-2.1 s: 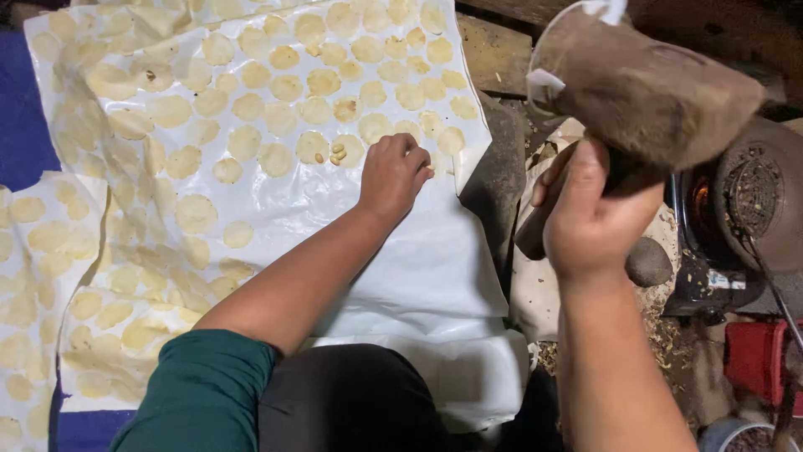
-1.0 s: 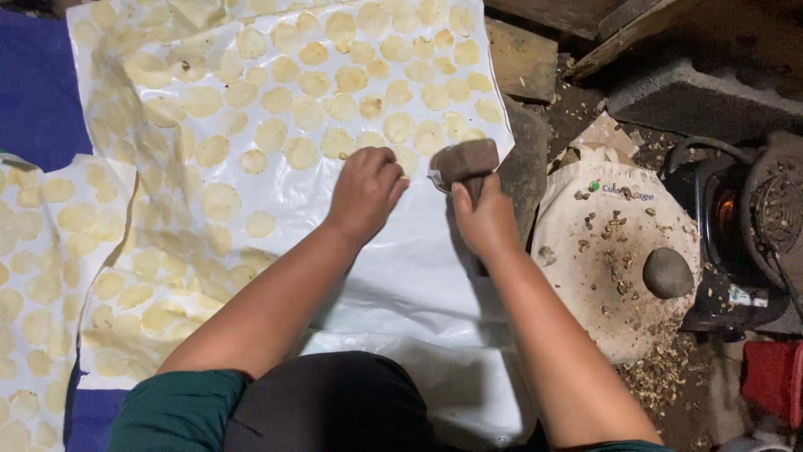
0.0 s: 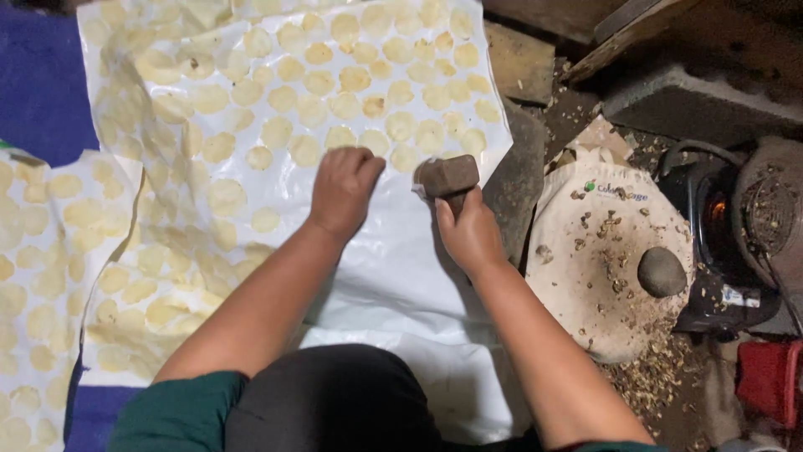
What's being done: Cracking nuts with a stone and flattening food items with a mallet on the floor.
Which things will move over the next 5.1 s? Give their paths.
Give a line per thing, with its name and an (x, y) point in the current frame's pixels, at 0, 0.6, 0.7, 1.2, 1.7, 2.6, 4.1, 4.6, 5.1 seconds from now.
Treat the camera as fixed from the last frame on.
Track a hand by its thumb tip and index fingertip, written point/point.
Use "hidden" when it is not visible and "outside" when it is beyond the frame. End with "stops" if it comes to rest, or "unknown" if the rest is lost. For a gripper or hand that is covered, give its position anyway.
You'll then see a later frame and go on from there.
wooden-handled mallet: (449, 181) (449, 190) (446, 182) (441, 174) (425, 180) (413, 181) (572, 176) stops
wire skimmer with long metal handle: (765, 255) (765, 255) (765, 255) hidden hidden hidden (769, 265) (748, 248) (748, 248)
left hand: (381, 166)/(382, 166) (384, 173)/(373, 142) (358, 164)/(352, 150) (371, 179)/(364, 173) (373, 166)/(365, 154) (340, 165)/(338, 138) (295, 223)/(301, 191) unknown
right hand: (442, 203)/(473, 193) (441, 212)/(478, 199) (434, 207)/(471, 196) (430, 194)/(456, 195) (418, 213)/(443, 210) (411, 208)/(443, 188) (761, 282)/(764, 275) (715, 207)/(729, 222) (692, 217)/(695, 212)

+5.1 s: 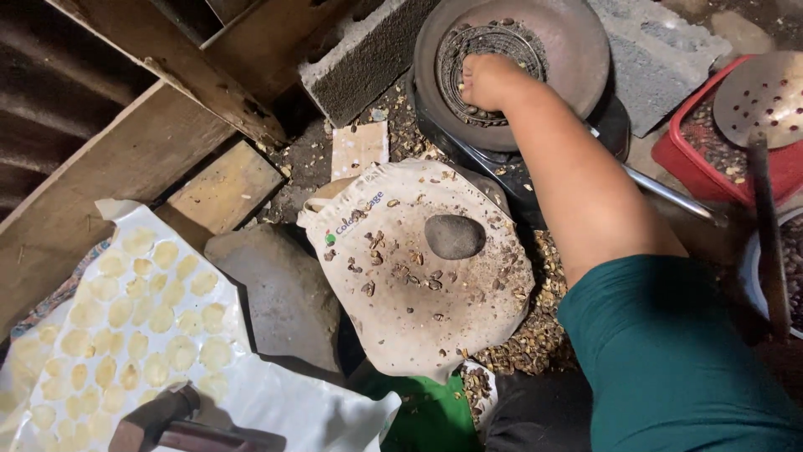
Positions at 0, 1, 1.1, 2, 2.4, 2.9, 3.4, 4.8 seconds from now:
round grey stone: (454, 236) (422, 206) (426, 200) (405, 238) (419, 234) (392, 243) (400, 240) (401, 234)
right hand: (472, 98)/(472, 88) (425, 232)/(412, 199) (430, 228)/(415, 187) (409, 249)/(409, 218) (410, 247)/(421, 222) (398, 258)/(394, 224) (393, 254)/(403, 225) (405, 248)/(404, 216)

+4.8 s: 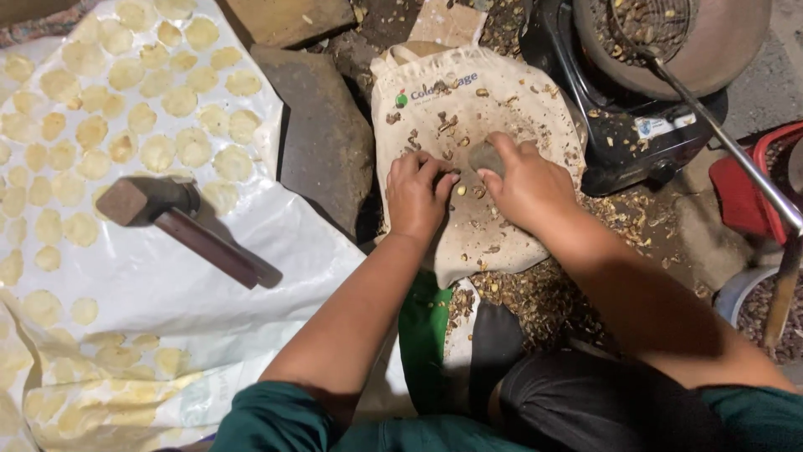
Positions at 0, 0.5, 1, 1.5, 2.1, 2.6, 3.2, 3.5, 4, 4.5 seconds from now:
round grey stone: (486, 159) (470, 163) (462, 161) (452, 156) (460, 170) (444, 171) (449, 169) (517, 152) (527, 167) (527, 167)
left hand: (454, 181)/(447, 175) (431, 187)/(432, 170) (437, 181)/(429, 174) (440, 183)/(431, 170) (421, 186)/(430, 170) (456, 210)/(417, 163) (459, 213)/(424, 165) (458, 211)/(427, 165) (467, 305)/(455, 300) (448, 304)/(445, 307)
right hand: (485, 175)/(493, 142) (467, 178)/(475, 146) (463, 179)/(469, 144) (454, 175)/(455, 141) (458, 182)/(462, 152) (450, 187)/(445, 149) (453, 185)/(450, 148) (523, 186)/(516, 150) (495, 282)/(496, 273) (508, 294)/(514, 292)

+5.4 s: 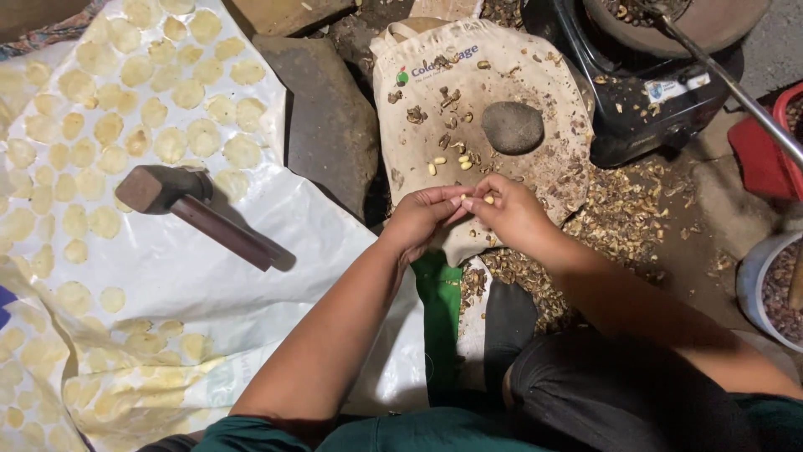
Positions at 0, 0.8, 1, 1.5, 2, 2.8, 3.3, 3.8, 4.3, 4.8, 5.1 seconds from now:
wooden-handled mallet: (183, 206) (183, 206) (183, 206) (183, 206) (183, 206) (221, 209) (163, 163) outside (169, 191) outside (123, 208)
handful of pale nut kernels: (452, 163) (452, 163) (452, 163) (446, 157) (456, 202) hidden hidden (156, 257) (156, 257) (156, 257) hidden
left hand: (461, 199)/(467, 189) (471, 235)/(476, 222) (452, 205)/(465, 200) (441, 180)/(439, 171) (446, 186)/(465, 184) (90, 256)/(111, 256) (161, 235)/(143, 229) (197, 222)/(169, 207) (157, 242)/(145, 237) (190, 233)/(178, 232) (176, 232)/(152, 226)
right hand: (475, 205)/(476, 197) (480, 224)/(489, 250) (489, 215)/(501, 228) (467, 188)/(461, 179) (461, 208)/(451, 187) (243, 240)/(261, 205) (173, 205)/(206, 190) outside (177, 223)/(205, 203) (4, 263)/(15, 266) (139, 255)/(156, 235)

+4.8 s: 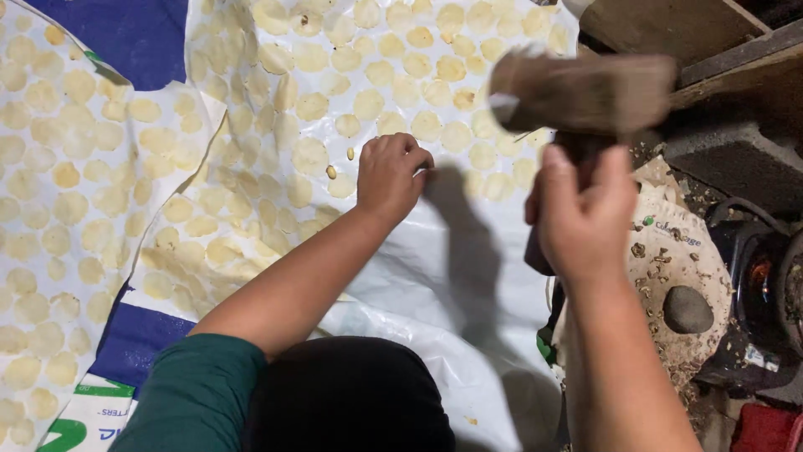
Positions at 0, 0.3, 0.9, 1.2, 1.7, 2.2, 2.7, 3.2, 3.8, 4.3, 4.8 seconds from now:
wooden-handled mallet: (581, 110) (523, 163) (471, 172) (649, 67) (454, 143) (424, 152) (427, 153) (490, 78) (406, 157) (490, 83) (412, 102)
left hand: (427, 177)/(424, 169) (417, 165)/(413, 145) (399, 157)/(397, 150) (413, 163)/(407, 154) (370, 153)/(379, 147) (377, 152)/(373, 119) (353, 162)/(355, 155) (356, 154)/(358, 129) (347, 152)/(340, 148) (356, 163)/(353, 153) (252, 146)/(250, 136)
right hand: (541, 154)/(543, 162) (491, 196)/(504, 193) (460, 197)/(483, 204) (568, 119)/(571, 108) (441, 168)/(463, 177) (430, 179)/(455, 176) (420, 169)/(448, 164) (434, 138)/(444, 136) (395, 185)/(425, 181) (423, 149)/(434, 158) (393, 145)/(424, 143)

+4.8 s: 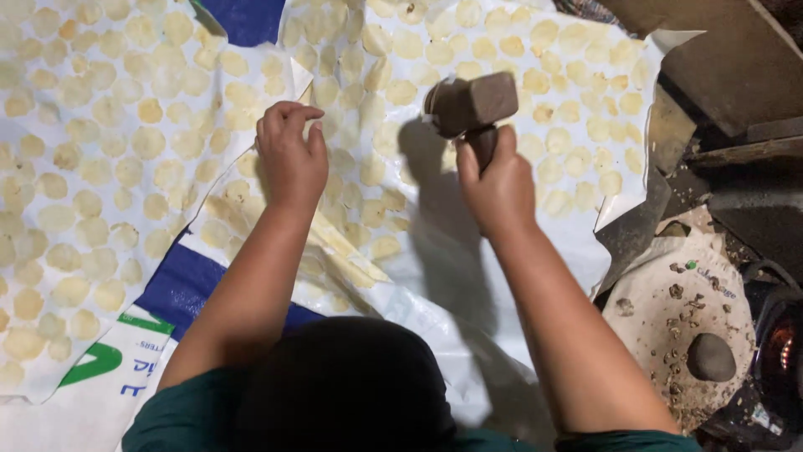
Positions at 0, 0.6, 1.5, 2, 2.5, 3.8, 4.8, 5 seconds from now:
wooden-handled mallet: (476, 113) (481, 157) (501, 235) (493, 209) (560, 256) (553, 210) stops
wire skimmer with long metal handle: hidden hidden hidden hidden outside (801, 397) outside outside
white plastic sheet with flattened chips: (464, 201) (464, 201) (489, 205) (494, 205) hidden (517, 177) stops
scoop of roasted brown nuts: hidden hidden hidden hidden hidden (797, 365) outside outside
left hand: (321, 128)/(323, 118) (306, 155)/(304, 152) (370, 66)/(381, 44) (459, 21)/(458, 15) unknown
right hand: (457, 151)/(486, 155) (469, 184)/(495, 192) (656, 182)/(671, 195) (516, 233)/(522, 212) (570, 272)/(582, 258) outside outside outside

